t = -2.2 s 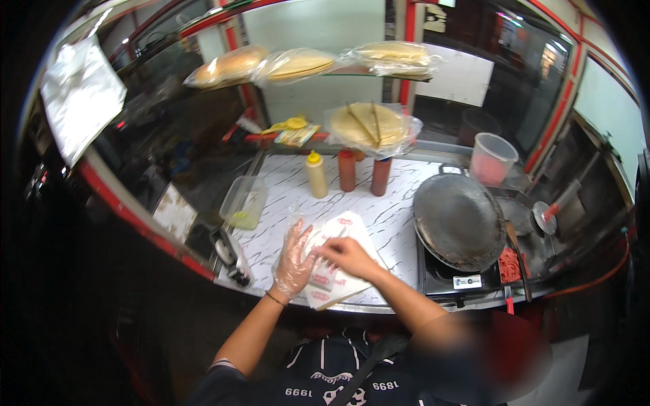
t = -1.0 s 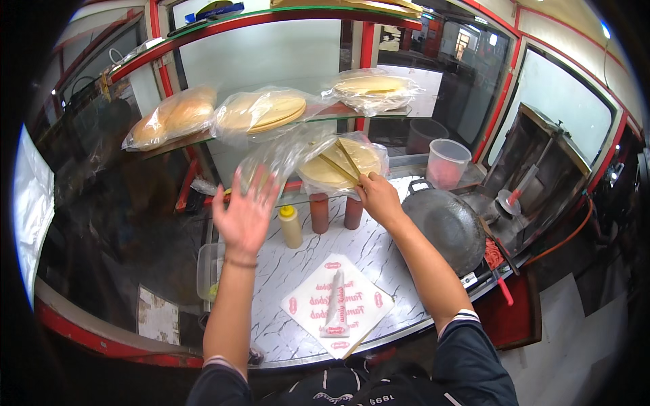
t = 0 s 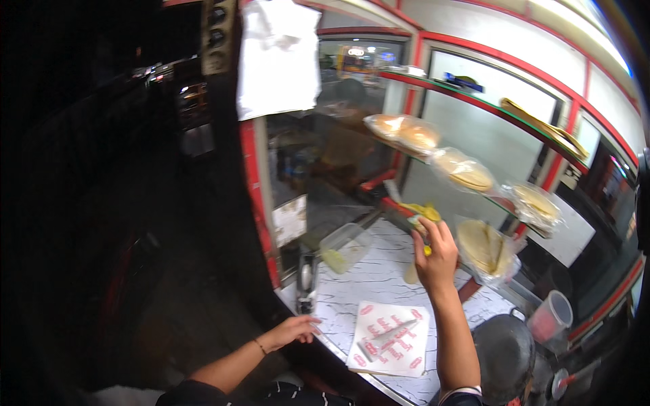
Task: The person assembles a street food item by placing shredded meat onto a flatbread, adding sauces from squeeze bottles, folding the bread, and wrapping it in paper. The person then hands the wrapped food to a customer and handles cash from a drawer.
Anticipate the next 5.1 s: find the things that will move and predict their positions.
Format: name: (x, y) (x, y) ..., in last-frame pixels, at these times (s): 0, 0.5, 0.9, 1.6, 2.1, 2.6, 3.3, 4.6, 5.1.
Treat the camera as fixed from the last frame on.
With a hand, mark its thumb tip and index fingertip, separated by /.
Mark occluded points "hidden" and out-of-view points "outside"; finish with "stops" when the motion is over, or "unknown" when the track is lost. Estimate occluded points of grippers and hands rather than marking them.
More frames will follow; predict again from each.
white plastic bag: hidden (303, 66) (283, 237) (342, 334) (355, 335) (341, 339) (347, 322) (394, 308) (227, 284)
paper-wrapped kebab: (386, 339) (386, 339) (386, 339) (386, 339) (386, 339) (386, 339) (392, 337) (391, 308) (242, 291)
left hand: (314, 328)/(321, 322) (240, 319)/(245, 317) (227, 288)/(229, 280) (342, 302)/(350, 302) (324, 313)/(326, 317) (312, 301)/(306, 304) (339, 308)/(345, 295) (380, 293)/(375, 290) (248, 256)/(248, 252)
right hand: (419, 235)/(425, 220) (311, 106)/(308, 96) (288, 293)/(285, 286) (311, 388)/(342, 339) (357, 355)/(354, 346) (350, 348)/(352, 346) (382, 341)/(389, 341) (413, 325)/(413, 320) (260, 278)/(271, 261)

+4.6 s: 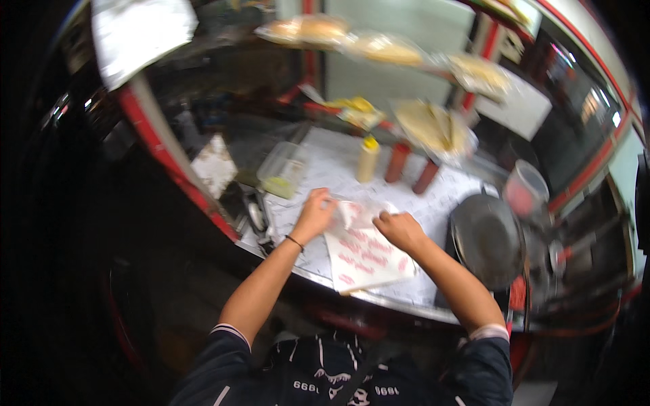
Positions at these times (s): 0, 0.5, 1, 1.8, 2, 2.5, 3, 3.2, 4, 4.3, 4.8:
white plastic bag: (355, 215) (173, 267) (122, 216) (179, 162) (186, 155) (213, 133) (214, 118) (207, 116) (213, 94) (213, 94) hidden
paper-wrapped kebab: (353, 216) (181, 265) (124, 217) (179, 166) (187, 159) (213, 136) (213, 121) (207, 118) hidden hidden hidden
green banknote: hidden hidden hidden (199, 85) (199, 85) (199, 85) (199, 85) (202, 93) (192, 95) (167, 135) (192, 343)
left hand: (336, 204)/(330, 203) (179, 226)/(177, 222) (125, 210)/(125, 204) (191, 178)/(196, 176) (204, 175)/(208, 172) (228, 149)/(233, 151) (220, 135)/(225, 137) (216, 133)/(220, 133) (214, 121)/(221, 121) (212, 131)/(218, 135) (229, 251)/(235, 254)
right hand: (384, 227)/(382, 222) (202, 243)/(203, 219) (135, 207)/(134, 202) (169, 141)/(168, 135) (177, 133)/(175, 127) (203, 111)/(202, 109) (218, 89)/(219, 94) (210, 88)/(210, 93) (202, 97)/(204, 98) (175, 142)/(180, 140) (208, 359)/(211, 349)

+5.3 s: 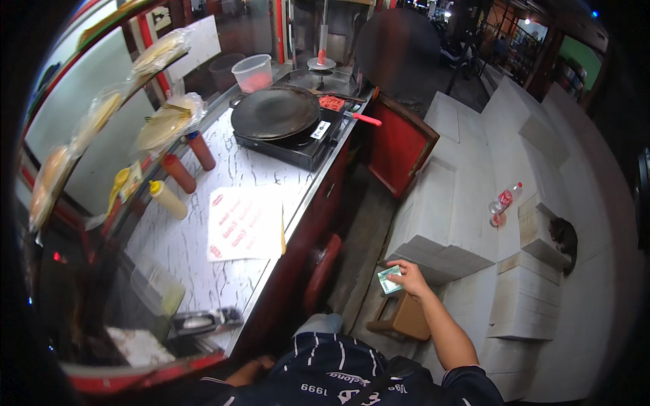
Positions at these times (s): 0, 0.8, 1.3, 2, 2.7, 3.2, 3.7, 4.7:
green banknote: (390, 279) (334, 199) (388, 217) hidden hidden hidden hidden hidden
red wooden cash drawer: (331, 191) (331, 191) (352, 194) (356, 203) stops
yellowish banknote: hidden hidden (355, 188) (354, 211) (347, 204) (358, 229) (365, 225) (364, 228)
flat black wallet: hidden hidden hidden hidden hidden (328, 199) (329, 198) (357, 206)
left hand: (277, 365)/(278, 363) (330, 249)/(324, 244) (370, 222)/(365, 210) (376, 220)/(365, 220) (352, 214)/(347, 213) (355, 229)/(352, 224) (365, 223)/(361, 219) (364, 229)/(360, 223)
right hand: (388, 276)/(387, 267) (328, 195)/(326, 198) (386, 216)/(383, 218) (357, 206)/(355, 206) (357, 192)/(354, 189) (337, 189)/(334, 190) (338, 188)/(333, 188) (333, 206)/(331, 205)

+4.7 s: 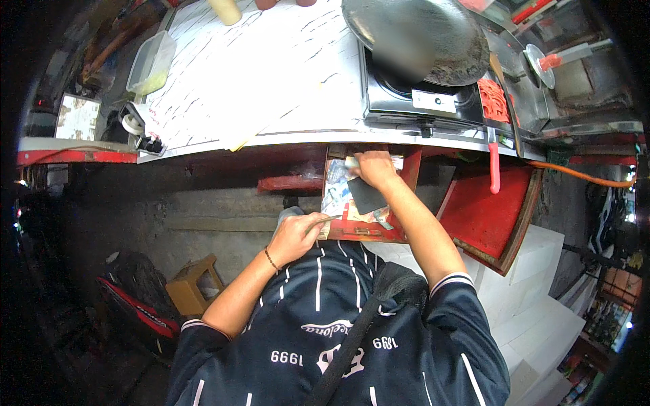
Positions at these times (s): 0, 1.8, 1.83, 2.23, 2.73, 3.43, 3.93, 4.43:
yellowish banknote: (326, 223) (270, 200) (265, 197) (182, 197) (71, 188) (87, 93) (93, 84) (79, 80)
left hand: (319, 226)/(327, 217) (267, 202)/(280, 197) (261, 199)/(276, 195) (188, 195)/(204, 186) (101, 260)/(100, 253) (120, 262)/(121, 261) (117, 254)/(117, 253) (131, 250)/(134, 248)
right hand: (360, 164)/(362, 160) (356, 170)/(357, 168) (355, 171)/(355, 168) (195, 200)/(198, 196) (73, 182)/(75, 181) (91, 83)/(92, 86) (98, 75)/(99, 76) (77, 100)/(80, 100)

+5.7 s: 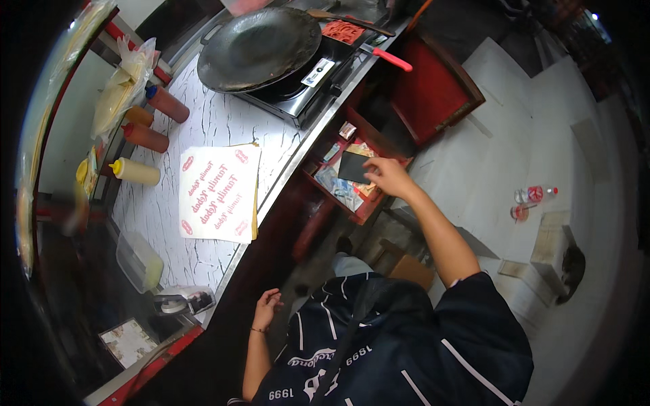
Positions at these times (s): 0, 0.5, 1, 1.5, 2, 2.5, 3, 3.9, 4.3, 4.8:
flat black wallet: (354, 167) (350, 154) (356, 147) stops
bunch of blue banknotes: hidden hidden (330, 162) (335, 159) (339, 189) (339, 199) (333, 196) (315, 179) (321, 174) (332, 210)
blue banknote: hidden hidden hidden hidden hidden hidden hidden (350, 160) (364, 171) (334, 210)
left hand: (277, 296)/(278, 290) (283, 269)/(283, 264) (312, 244)/(309, 239) (339, 208)/(337, 200) (317, 180)/(325, 171) (318, 191)/(328, 182) (321, 185)/(322, 180) (332, 169)/(321, 169) (344, 173)/(321, 160) (322, 200)/(323, 190)
right hand: (367, 176)/(367, 167) (355, 178)/(351, 173) (337, 172)/(332, 166) (349, 161)/(342, 161) (356, 164)/(350, 160) (331, 151)/(331, 152) (328, 151)/(321, 149) (362, 144)/(358, 142) (368, 151)/(361, 152) (338, 160)/(332, 157)

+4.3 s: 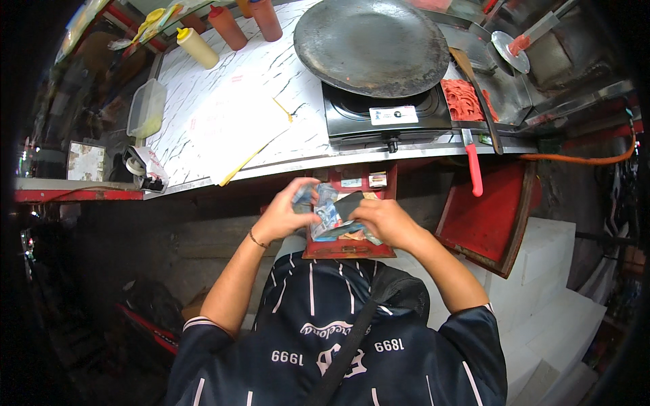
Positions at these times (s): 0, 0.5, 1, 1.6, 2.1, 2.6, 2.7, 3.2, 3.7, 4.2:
bunch of blue banknotes: (307, 198) (289, 228) (298, 214) (314, 219) (312, 215) (321, 205) (316, 199) (310, 198) (292, 216) (287, 225)
blue banknote: (340, 230) (291, 230) hidden hidden hidden hidden hidden hidden hidden hidden
blue banknote: hidden hidden hidden (347, 222) (365, 250) (323, 208) hidden hidden hidden hidden
left hand: (323, 217)/(320, 187) (290, 214)/(302, 206) (306, 211)/(307, 196) (332, 219)/(333, 203) (310, 186)/(331, 201) (323, 190)/(330, 183) (313, 181)/(325, 175) (303, 179)/(318, 173) (292, 222)/(295, 181) (279, 199)/(298, 198)
right hand: (362, 221)/(355, 216) (352, 191)/(351, 184) (363, 210)/(360, 199) (371, 222)/(371, 222) (377, 241)/(368, 228) (351, 205)/(357, 186) (344, 229)/(346, 213) (336, 238)/(328, 229) (349, 194)/(347, 190) (346, 181)/(346, 176)

